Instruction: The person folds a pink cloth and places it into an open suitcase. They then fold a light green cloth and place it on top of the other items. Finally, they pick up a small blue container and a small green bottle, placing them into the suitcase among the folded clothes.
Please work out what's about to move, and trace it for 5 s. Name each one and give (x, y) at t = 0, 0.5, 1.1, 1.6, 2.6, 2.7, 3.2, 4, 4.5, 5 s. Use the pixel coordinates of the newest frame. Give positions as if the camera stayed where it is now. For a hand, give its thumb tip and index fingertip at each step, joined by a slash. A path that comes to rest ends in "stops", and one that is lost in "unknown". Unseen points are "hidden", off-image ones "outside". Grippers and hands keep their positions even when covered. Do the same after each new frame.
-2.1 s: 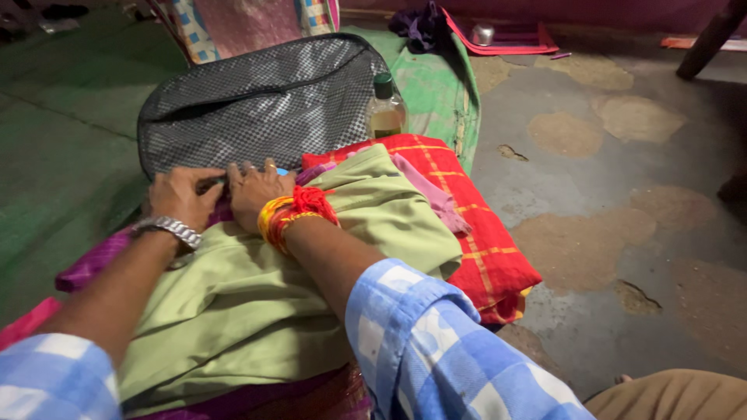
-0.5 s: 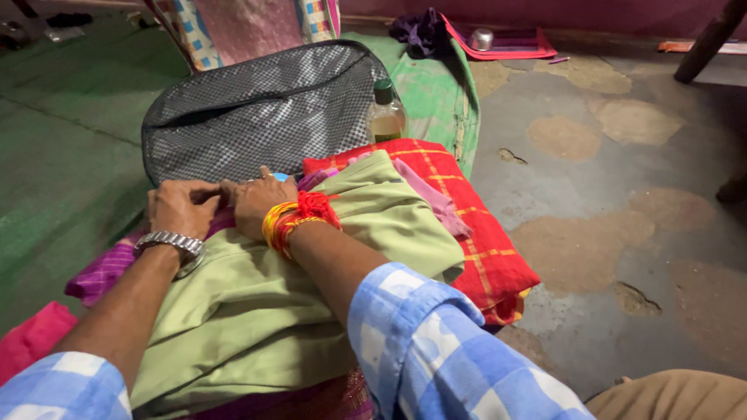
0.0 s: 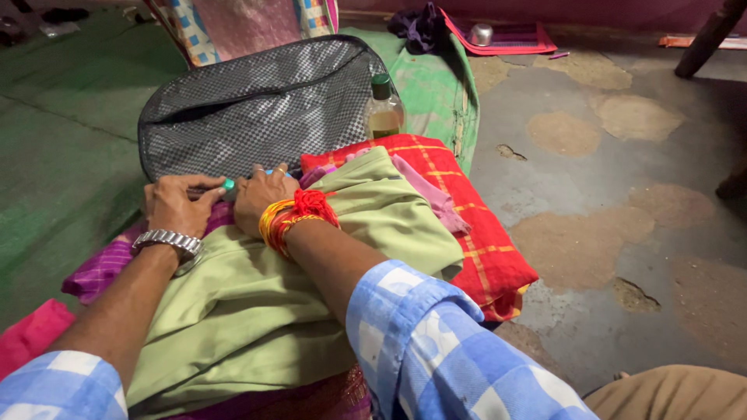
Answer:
left hand: (222, 189)/(218, 179) (214, 190)/(211, 181) (219, 194)/(219, 180) (218, 193)/(215, 180) (212, 194)/(202, 173) (202, 192)/(205, 187) (184, 231)/(182, 205) (157, 285)/(155, 246) (97, 325)/(98, 284) (32, 372)/(34, 324)
right hand: (237, 187)/(241, 184) (237, 201)/(222, 184) (236, 199)/(228, 176) (233, 201)/(220, 166) (233, 199)/(223, 167) (232, 199)/(220, 170) (186, 256)/(194, 226) (159, 291)/(165, 242) (102, 334)/(98, 285) (43, 390)/(42, 327)

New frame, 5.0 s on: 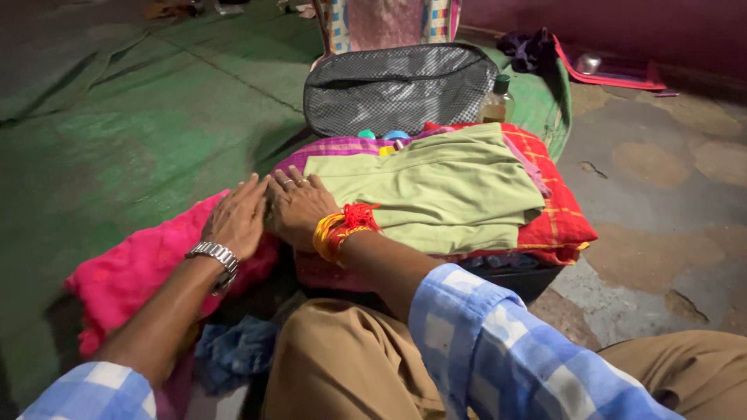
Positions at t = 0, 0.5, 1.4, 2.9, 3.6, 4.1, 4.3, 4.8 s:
small blue patterned cloth: (237, 350) (237, 350) (237, 350) (237, 350) (237, 350) (223, 343) (225, 342) (231, 352)
left hand: (263, 200)/(265, 176) (230, 222)/(228, 192) (213, 259)/(208, 232) (212, 337)/(208, 298) (223, 355)/(231, 302) (213, 367)/(224, 331) (209, 361)/(218, 326) (228, 362)/(225, 342)
right hand: (274, 208)/(274, 176) (253, 227)/(242, 193) (230, 262)/(222, 226) (240, 343)/(219, 292) (240, 343)/(238, 315) (243, 354)/(242, 337) (237, 345)/(243, 331) (242, 352)/(244, 338)

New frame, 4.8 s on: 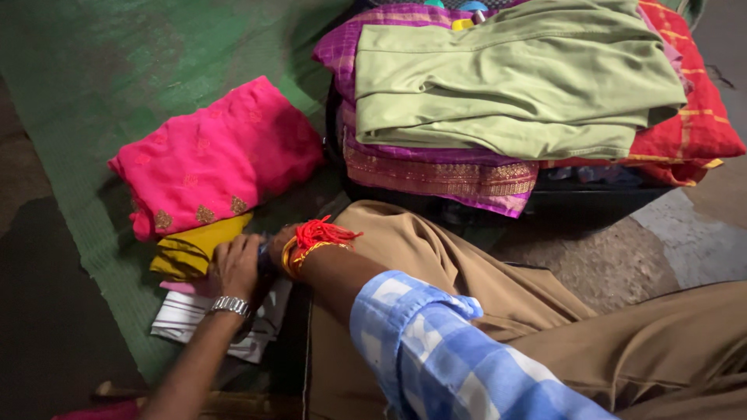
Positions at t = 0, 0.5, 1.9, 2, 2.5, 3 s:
small blue patterned cloth: (265, 254) (247, 245) (226, 230) (229, 224) (269, 168) (404, 92)
left hand: (263, 263)/(259, 244) (258, 254)/(256, 233) (217, 210)/(218, 204) (222, 204)/(221, 195) (245, 132)/(239, 128) (332, 50)/(326, 39)
right hand: (276, 255)/(277, 243) (268, 232)/(274, 227) (236, 217)/(244, 207) (234, 209)/(234, 205) (266, 163)/(276, 144) (352, 92)/(359, 82)

